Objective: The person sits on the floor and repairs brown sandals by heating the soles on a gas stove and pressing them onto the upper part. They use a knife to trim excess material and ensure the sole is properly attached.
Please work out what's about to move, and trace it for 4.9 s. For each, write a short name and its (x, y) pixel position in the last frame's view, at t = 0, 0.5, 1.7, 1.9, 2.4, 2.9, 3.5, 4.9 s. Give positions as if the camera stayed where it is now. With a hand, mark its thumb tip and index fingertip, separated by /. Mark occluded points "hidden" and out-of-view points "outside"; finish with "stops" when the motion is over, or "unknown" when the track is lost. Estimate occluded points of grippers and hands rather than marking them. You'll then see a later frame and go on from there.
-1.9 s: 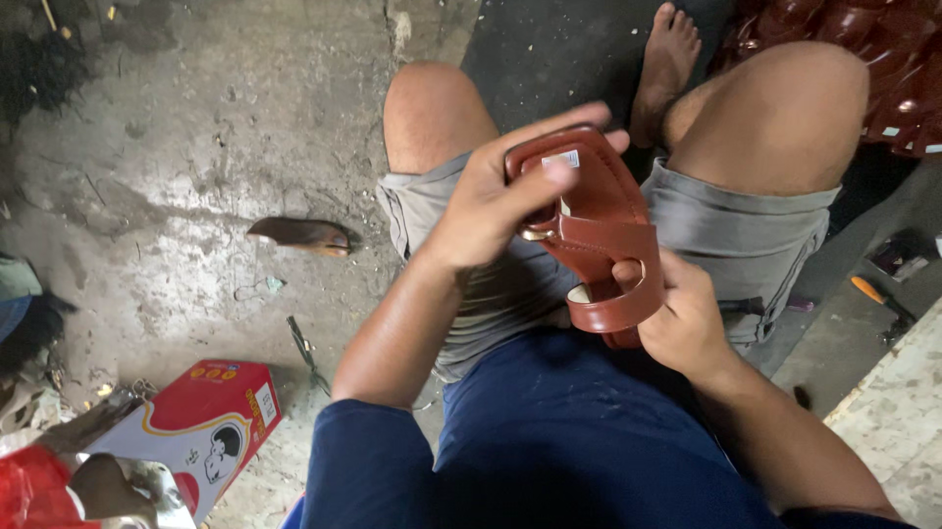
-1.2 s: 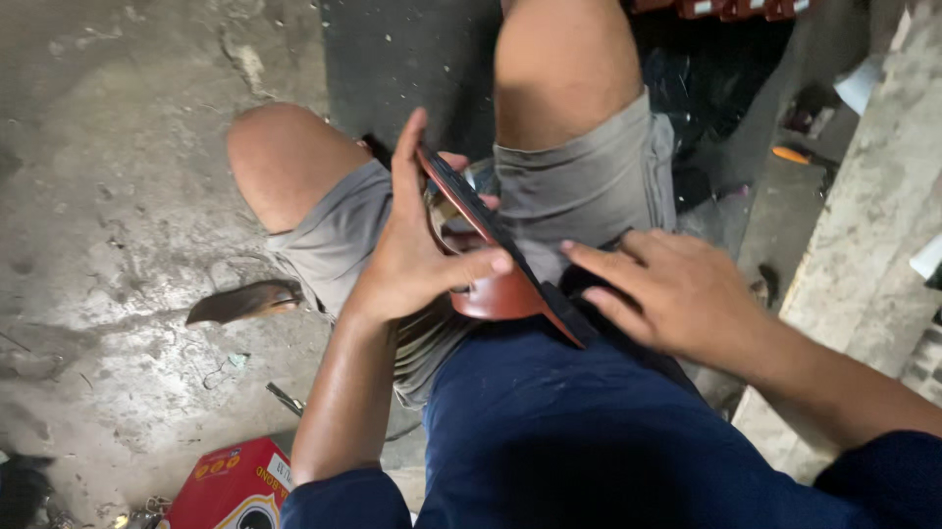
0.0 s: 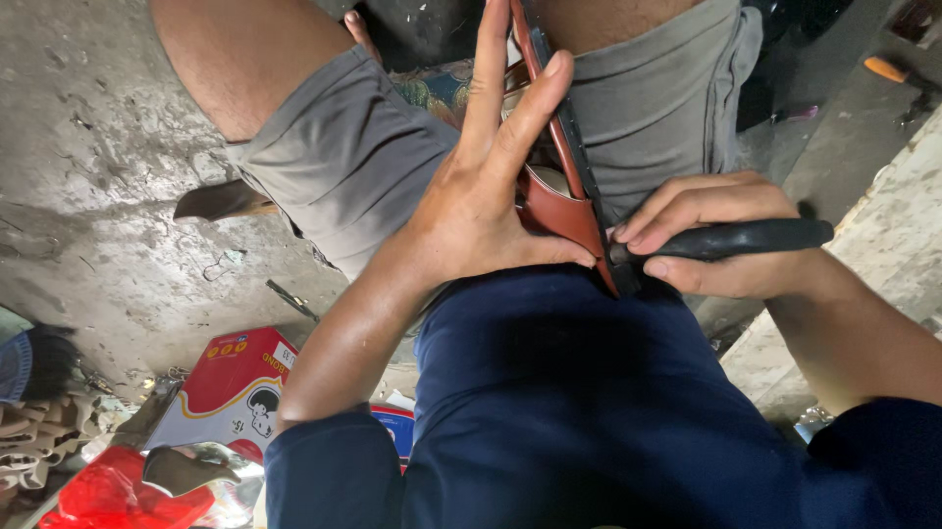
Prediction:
brown sandal with black sole: (567, 162) (575, 165) (537, 210) (535, 201) (530, 199) (551, 240) (558, 275) (512, 247)
black-handled knife: (724, 240) (726, 229) (707, 194) (699, 195) (690, 250) (799, 288) (855, 307) (678, 283)
left hand: (591, 264)/(554, 76) (558, 240)/(549, 58) (535, 202)/outside (536, 191)/outside (559, 224)/(515, 66) (600, 270)/(602, 178) (613, 292)/(627, 241) (554, 299)/(543, 271)
right hand: (648, 268)/(644, 247) (638, 251)/(639, 224) (635, 212)/(631, 189) (629, 206)/(622, 178) (607, 240)/(617, 205) (665, 276)/(675, 241) (700, 296)/(700, 264) (607, 299)/(606, 282)

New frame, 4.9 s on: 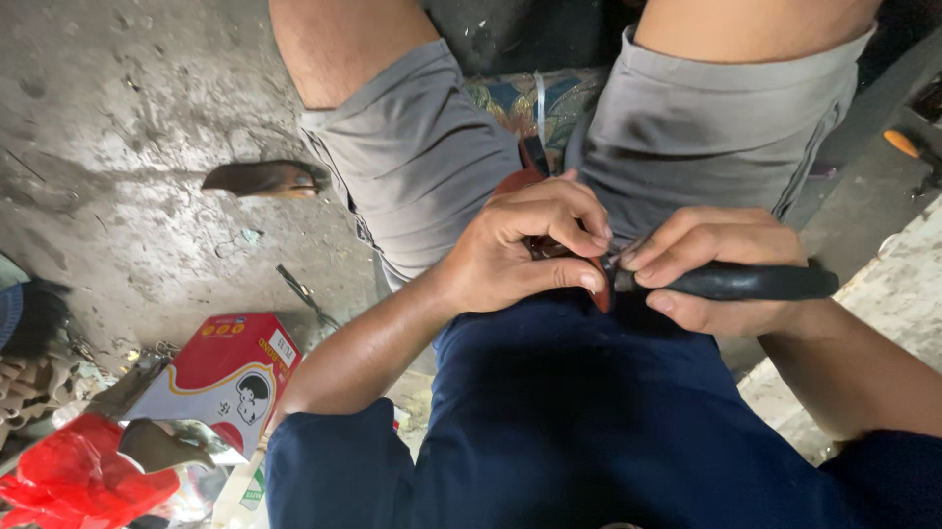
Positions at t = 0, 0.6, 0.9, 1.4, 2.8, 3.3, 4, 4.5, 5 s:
brown sandal with black sole: (559, 235) (532, 191) (533, 181) (577, 163) (594, 170) (620, 184) (639, 212) (635, 226) (646, 222)
black-handled knife: (729, 281) (741, 278) (698, 268) (720, 284) (748, 284) (771, 269) (783, 263) (790, 258) (805, 221)
left hand: (597, 290)/(589, 261) (603, 302)/(595, 285) (624, 277)/(606, 237) (600, 273)/(577, 95) (632, 277)/(635, 137) (591, 227)/(611, 28) (627, 239)/(648, 79) (628, 245)/(650, 97) (621, 220)/(658, 101)
right hand: (647, 296)/(649, 278) (653, 306)/(650, 284) (629, 286)/(645, 225) (637, 306)/(650, 262) (663, 295)/(665, 275) (693, 294)/(690, 271) (694, 281)/(691, 262) (687, 277)/(678, 252) (713, 247)/(708, 224)

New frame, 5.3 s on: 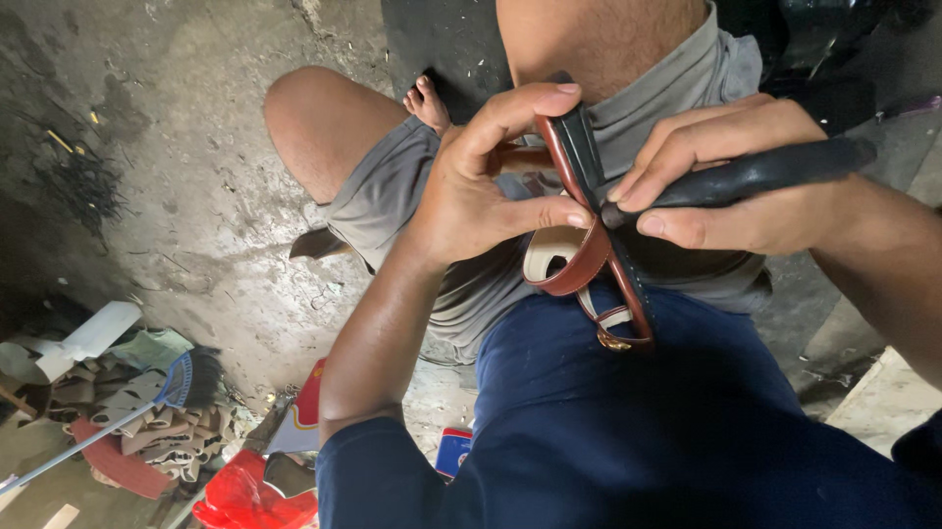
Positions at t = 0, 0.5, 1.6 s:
brown sandal with black sole: (592, 220) (550, 198) (496, 95)
black-handled knife: (740, 178) (718, 224) hidden
left hand: (580, 220)/(560, 107) (545, 190)/(498, 66) (354, 61)/outside
right hand: (649, 227)/(637, 208) (672, 231)/(631, 172) (535, 202)/(562, 68)

